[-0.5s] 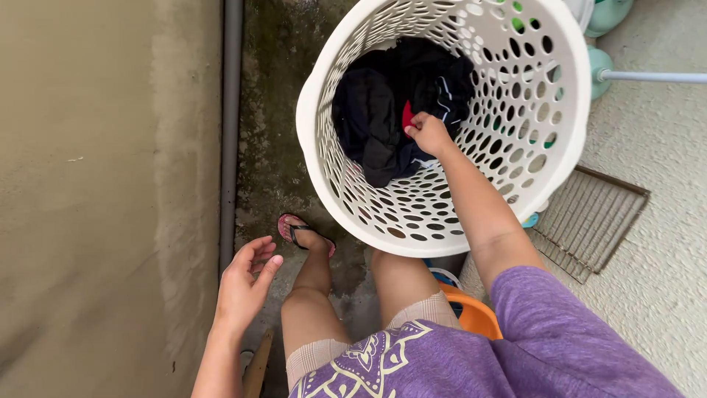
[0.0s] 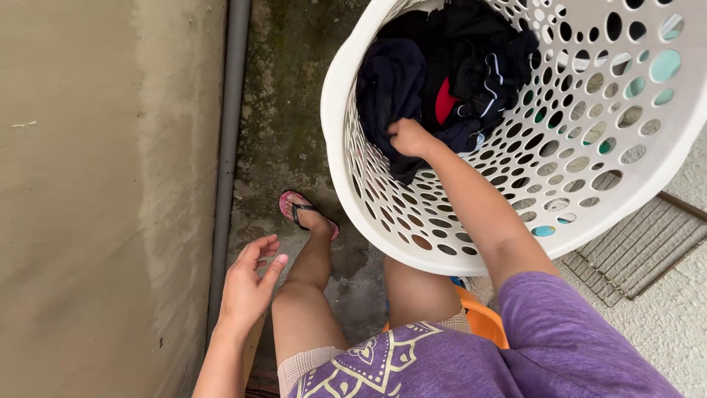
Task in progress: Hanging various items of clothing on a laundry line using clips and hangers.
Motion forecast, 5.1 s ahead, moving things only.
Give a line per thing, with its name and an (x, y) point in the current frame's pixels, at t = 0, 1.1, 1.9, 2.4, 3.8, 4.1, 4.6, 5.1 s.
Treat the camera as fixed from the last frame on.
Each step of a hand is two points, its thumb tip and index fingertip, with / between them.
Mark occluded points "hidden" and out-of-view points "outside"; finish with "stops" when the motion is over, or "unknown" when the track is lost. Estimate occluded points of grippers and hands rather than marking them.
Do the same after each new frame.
navy blue pants: (392, 94) outside outside outside outside outside outside outside
left hand: (283, 256)/(273, 236) outside/(338, 336) outside outside outside outside outside outside

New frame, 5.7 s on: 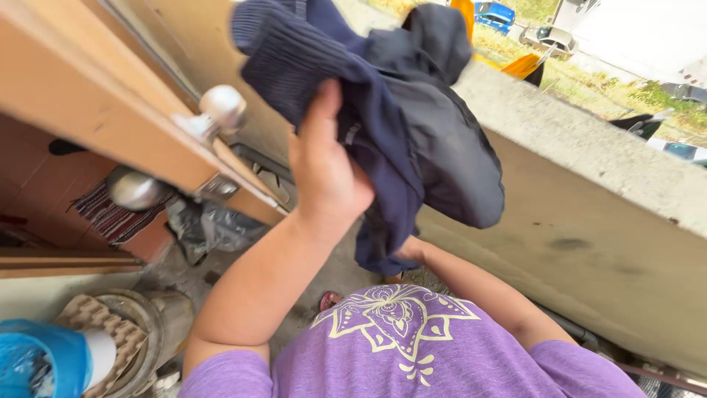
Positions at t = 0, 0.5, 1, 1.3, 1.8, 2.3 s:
navy blue pants: (381, 127) (484, 10) outside outside (464, 4) outside
left hand: (333, 91)/(335, 67) outside outside outside outside outside
right hand: (380, 246)/(370, 224) (622, 34)/outside (544, 5)/outside (496, 32)/outside (535, 20)/(538, 9) outside

